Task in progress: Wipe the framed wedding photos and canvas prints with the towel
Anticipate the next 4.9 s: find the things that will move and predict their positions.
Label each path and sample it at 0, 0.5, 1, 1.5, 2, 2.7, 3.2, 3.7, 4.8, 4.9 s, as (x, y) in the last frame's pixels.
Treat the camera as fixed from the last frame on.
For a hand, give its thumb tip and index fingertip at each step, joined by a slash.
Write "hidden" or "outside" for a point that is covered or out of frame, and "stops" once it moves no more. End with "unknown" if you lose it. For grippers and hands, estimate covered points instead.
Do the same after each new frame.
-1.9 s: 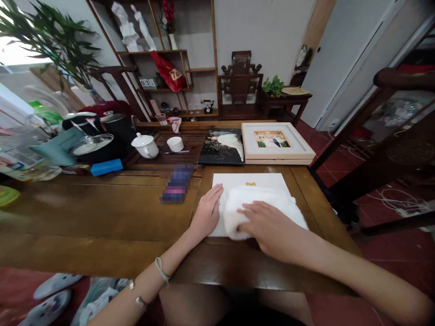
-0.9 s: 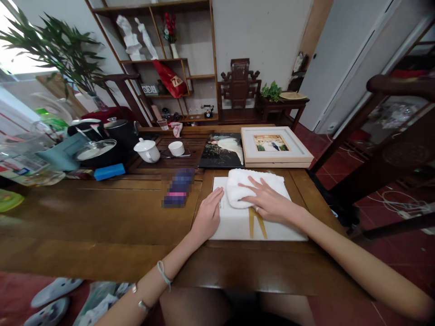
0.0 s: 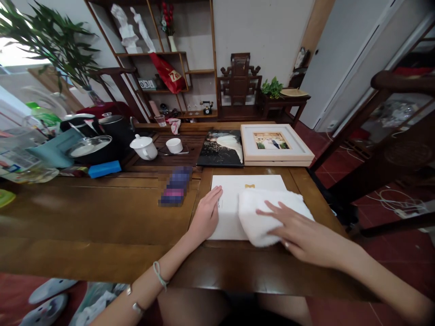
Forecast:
white fluffy towel: (272, 215) (277, 182) (292, 223) (288, 207) (263, 184) (266, 182) (251, 181) (262, 181) (260, 185) (261, 187)
right hand: (290, 238)/(265, 236) (274, 198)/(269, 194) (300, 249)/(279, 241) (298, 226)/(277, 221) (261, 186)/(247, 187) (263, 179)/(248, 178) (248, 183)/(234, 184) (260, 198)/(243, 193) (254, 204)/(241, 200) (253, 206)/(242, 203)

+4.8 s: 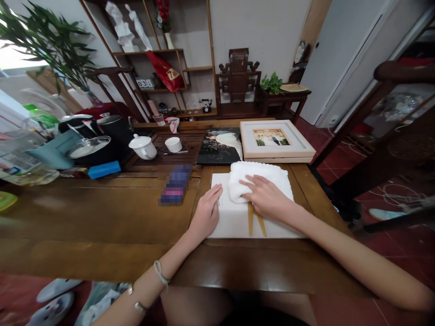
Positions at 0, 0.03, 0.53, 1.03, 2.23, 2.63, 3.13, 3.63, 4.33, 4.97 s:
white fluffy towel: (260, 182) (261, 185) (261, 185) (264, 225) (267, 220) (278, 184) (298, 221) (302, 225) (270, 183) (257, 180)
right hand: (254, 201)/(241, 198) (254, 203)/(242, 201) (263, 201)/(246, 200) (272, 245)/(253, 251) (283, 246)/(254, 249) (282, 200)/(265, 195) (312, 244)/(286, 247) (313, 248)/(289, 250) (266, 180)/(248, 176) (253, 181)/(235, 178)

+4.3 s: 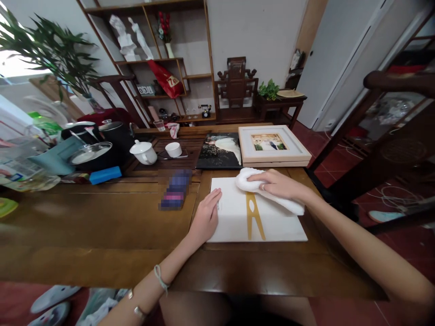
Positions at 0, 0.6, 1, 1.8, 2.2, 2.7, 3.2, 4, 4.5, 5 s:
white fluffy towel: (268, 187) (255, 184) (299, 188) (268, 184) (257, 186) (281, 185) (252, 211) (252, 236) (253, 214) (270, 182)
right hand: (264, 185)/(246, 180) (252, 186)/(234, 183) (293, 187)/(275, 181) (262, 181)/(247, 179) (247, 184)/(234, 182) (273, 187)/(260, 183) (235, 235)/(234, 233) (243, 263)/(232, 260) (242, 246)/(229, 238) (273, 195)/(255, 190)

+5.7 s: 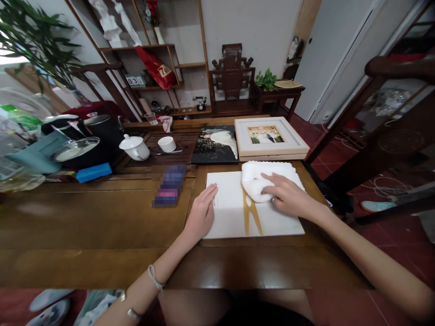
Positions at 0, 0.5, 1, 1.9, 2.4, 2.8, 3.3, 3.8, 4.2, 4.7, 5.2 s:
white fluffy towel: (271, 182) (278, 190) (254, 227) (247, 192) (232, 182) (263, 176) (243, 176) (263, 178) (287, 200) (280, 187) (297, 226)
right hand: (279, 197)/(263, 196) (292, 207)/(271, 205) (251, 260)/(237, 260) (251, 216)/(230, 214) (231, 183)/(212, 181) (259, 173)/(243, 169) (239, 173)/(223, 171) (259, 175)/(244, 172) (296, 221)/(271, 221) (285, 201)/(263, 199) (316, 243)/(289, 252)

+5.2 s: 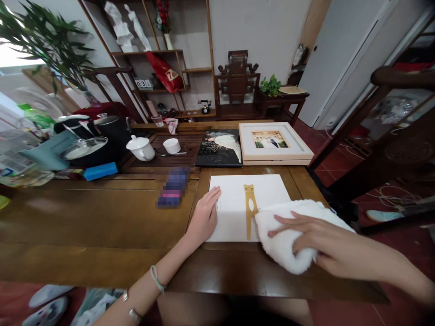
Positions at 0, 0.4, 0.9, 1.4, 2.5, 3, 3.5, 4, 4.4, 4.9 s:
white fluffy towel: (301, 233) (284, 194) (280, 196) (278, 223) (251, 222) (250, 198) (257, 215) (266, 235) (250, 192) (274, 184)
right hand: (321, 251)/(293, 259) (287, 210)/(263, 206) (275, 207)/(255, 200) (265, 223)/(246, 211) (248, 250)/(230, 249) (248, 220)/(230, 217) (261, 241)/(241, 239) (267, 263)/(248, 262) (242, 193)/(229, 189) (261, 180)/(250, 172)

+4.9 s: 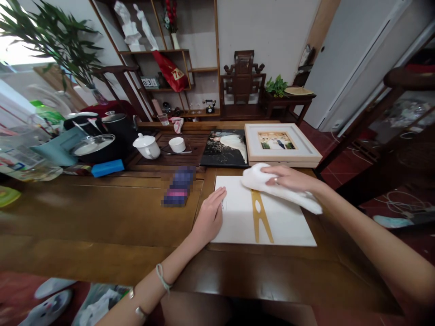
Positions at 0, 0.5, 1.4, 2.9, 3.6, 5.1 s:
white fluffy towel: (281, 186) (241, 183) (309, 241) (302, 235) (306, 233) (273, 191)
right hand: (268, 181)/(256, 172) (232, 180)/(222, 178) (300, 237)/(277, 234) (305, 265)/(297, 268) (314, 262)/(300, 266) (268, 211)/(255, 208)

